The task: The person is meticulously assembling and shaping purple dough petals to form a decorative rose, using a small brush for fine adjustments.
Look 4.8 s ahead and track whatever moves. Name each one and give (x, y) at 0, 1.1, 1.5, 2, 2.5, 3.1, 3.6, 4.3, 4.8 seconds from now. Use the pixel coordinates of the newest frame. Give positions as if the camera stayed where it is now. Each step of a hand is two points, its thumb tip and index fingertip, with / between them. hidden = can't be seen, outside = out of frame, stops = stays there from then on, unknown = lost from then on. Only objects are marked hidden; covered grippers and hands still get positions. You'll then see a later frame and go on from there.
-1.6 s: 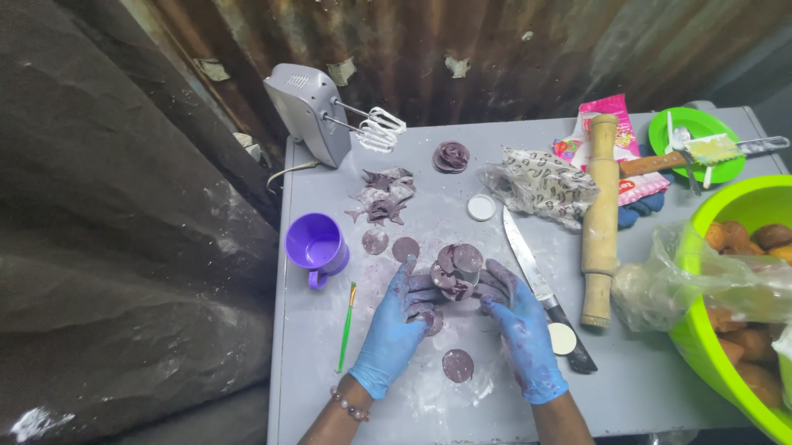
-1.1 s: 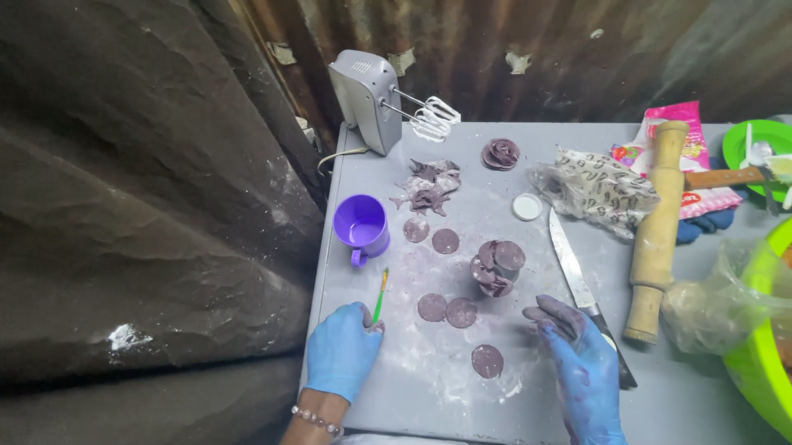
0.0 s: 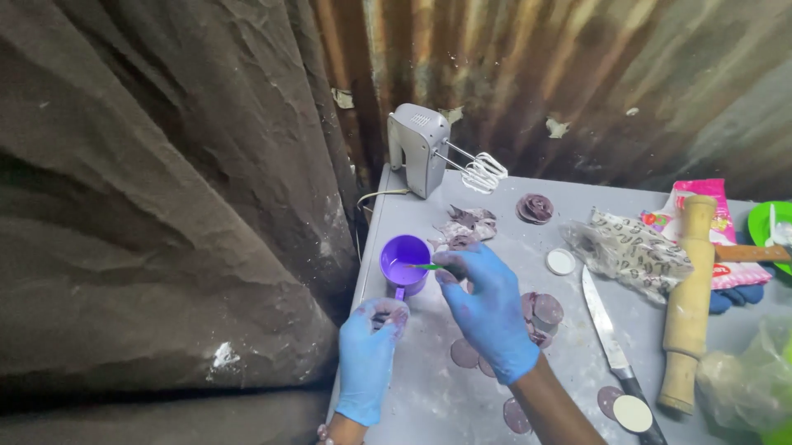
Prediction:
small green paintbrush: (431, 267) (635, 282) (634, 337) (632, 335) (633, 336) (625, 328) (621, 327) (625, 335) (618, 334)
left hand: (402, 312)/(405, 308) (472, 326)/(474, 293) (529, 356)/(516, 270) (550, 337)/(520, 265) (544, 337)/(514, 268) (551, 341)/(513, 271) (548, 344)/(516, 273) (539, 344)/(512, 273) (548, 342)/(517, 275)
right hand: (441, 273)/(431, 260) (672, 298)/(666, 286) (657, 353)/(656, 341) (656, 345)/(650, 336) (653, 345)/(649, 336) (649, 344)/(645, 332) (647, 339)/(638, 329) (653, 348)/(643, 339) (644, 348)/(635, 335)

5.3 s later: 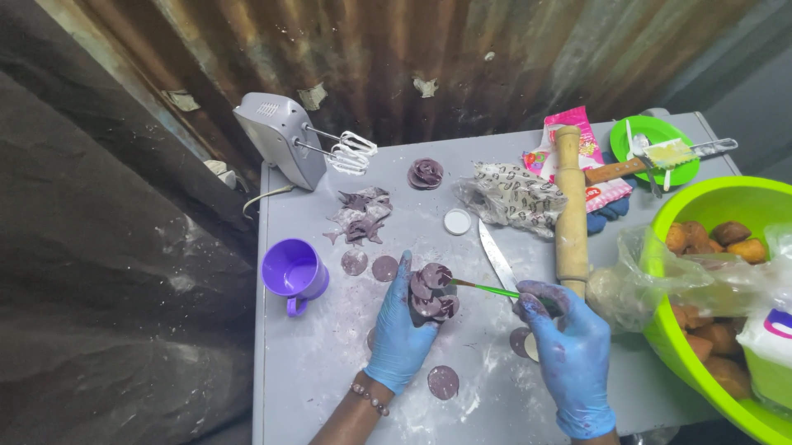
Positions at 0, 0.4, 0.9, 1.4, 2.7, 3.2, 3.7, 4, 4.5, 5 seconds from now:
small green paintbrush: (496, 290) (495, 290) (495, 281) (491, 282) (347, 335) (329, 332) (329, 339) stops
purple dough disc: (414, 344) (414, 344) (414, 344) (414, 344) (414, 344) (411, 341) (417, 345) (423, 348) (422, 351) (468, 287)
left hand: (447, 308)/(402, 252) (442, 312)/(404, 254) (444, 311)/(404, 253) (443, 310)/(404, 253) (346, 340)/(352, 336) (345, 352)/(323, 326) (415, 357)/(411, 328) (411, 355)/(415, 335) (409, 360)/(407, 362) (410, 280)/(423, 268)
right hand: (523, 298)/(521, 287) (513, 296)/(509, 284) (513, 286)/(510, 275) (514, 287)/(509, 276) (402, 364)/(400, 363) (427, 358)/(427, 335) (432, 358)/(429, 339) (435, 360)/(434, 336) (430, 367)/(420, 349) (484, 295)/(478, 279)

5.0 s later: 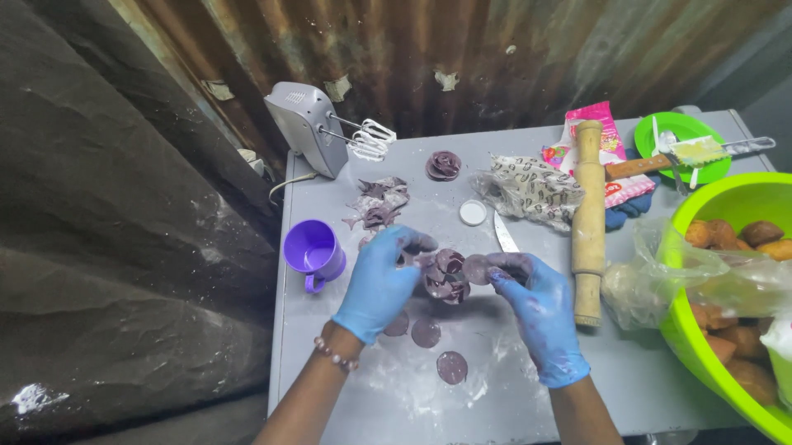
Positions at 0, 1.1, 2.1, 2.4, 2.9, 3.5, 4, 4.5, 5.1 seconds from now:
small green paintbrush: (343, 323) (343, 323) (343, 323) (343, 323) (346, 318) (350, 312) (381, 327) (521, 276) (524, 274)
purple dough disc: (478, 268) (466, 265) (464, 266) (463, 265) (444, 245) (301, 311) (300, 309) (324, 297) (364, 299)
left hand: (421, 258)/(434, 248) (437, 274)/(448, 248) (443, 262)/(451, 237) (446, 259)/(454, 240) (434, 238)/(436, 232) (297, 309)/(308, 310) (292, 300)/(307, 283) (315, 291)/(331, 274) (355, 290)/(367, 276)
right hand: (492, 275)/(487, 260) (478, 263)/(471, 252) (467, 263)/(463, 258) (467, 263)/(462, 258) (456, 236)/(446, 228) (347, 349)/(329, 335) (347, 340)/(335, 347) (520, 266)/(516, 262) (529, 268)/(526, 255)

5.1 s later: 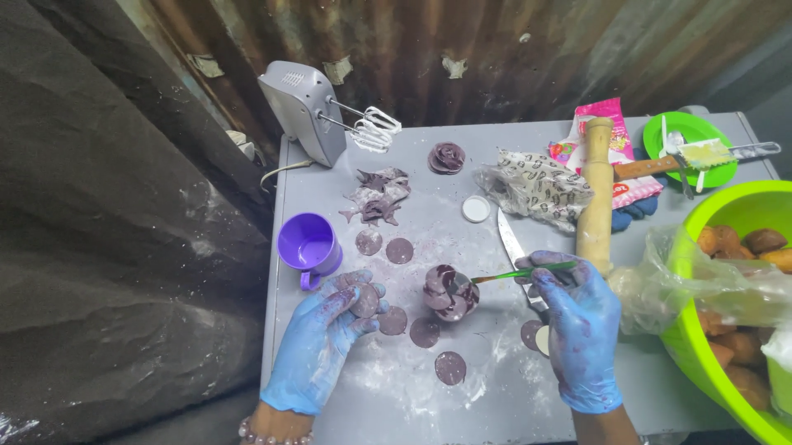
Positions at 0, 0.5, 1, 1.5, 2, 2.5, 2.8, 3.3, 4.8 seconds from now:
small green paintbrush: (523, 272) (519, 266) (508, 261) (498, 265) (528, 258) (534, 265) (534, 268) (534, 271) hidden
purple dough disc: (363, 300) (413, 321) (433, 322) (431, 321) (431, 318) (432, 317) (433, 317) (433, 316) (473, 244)
left hand: (354, 292)/(366, 276) (414, 307)/(414, 294) (449, 322)/(425, 277) (449, 315)/(436, 276) (451, 318)/(436, 275) (452, 317)/(435, 274) (452, 318)/(438, 275) (452, 318)/(437, 275) (457, 256)/(469, 212)
right hand: (538, 274)/(535, 260) (536, 268)/(532, 253) (510, 263)/(503, 250) (498, 265)/(490, 257) (545, 262)/(538, 243) (554, 273)/(551, 256) (556, 275)/(551, 262) (547, 282)/(549, 273) (494, 246)/(487, 238)

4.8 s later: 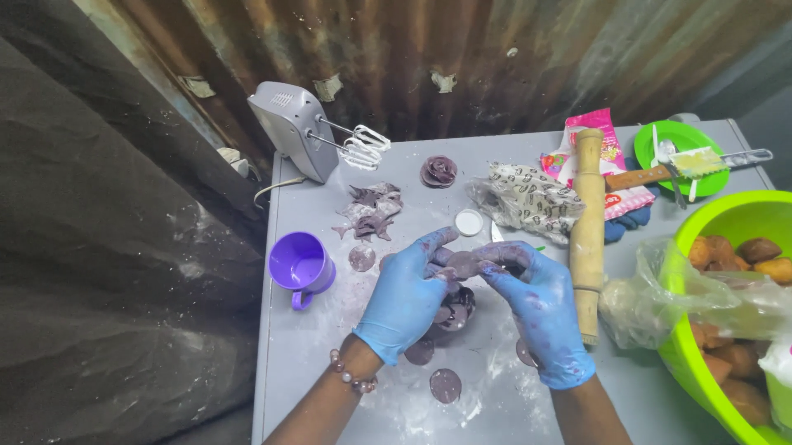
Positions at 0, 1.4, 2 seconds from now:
purple dough disc: (462, 265) (454, 288) (458, 288)
left hand: (446, 277)/(458, 231) (450, 287)/(455, 273) (445, 295)/(454, 280)
right hand: (482, 266)/(476, 258) (464, 281)/(463, 279) (464, 288)/(458, 272)

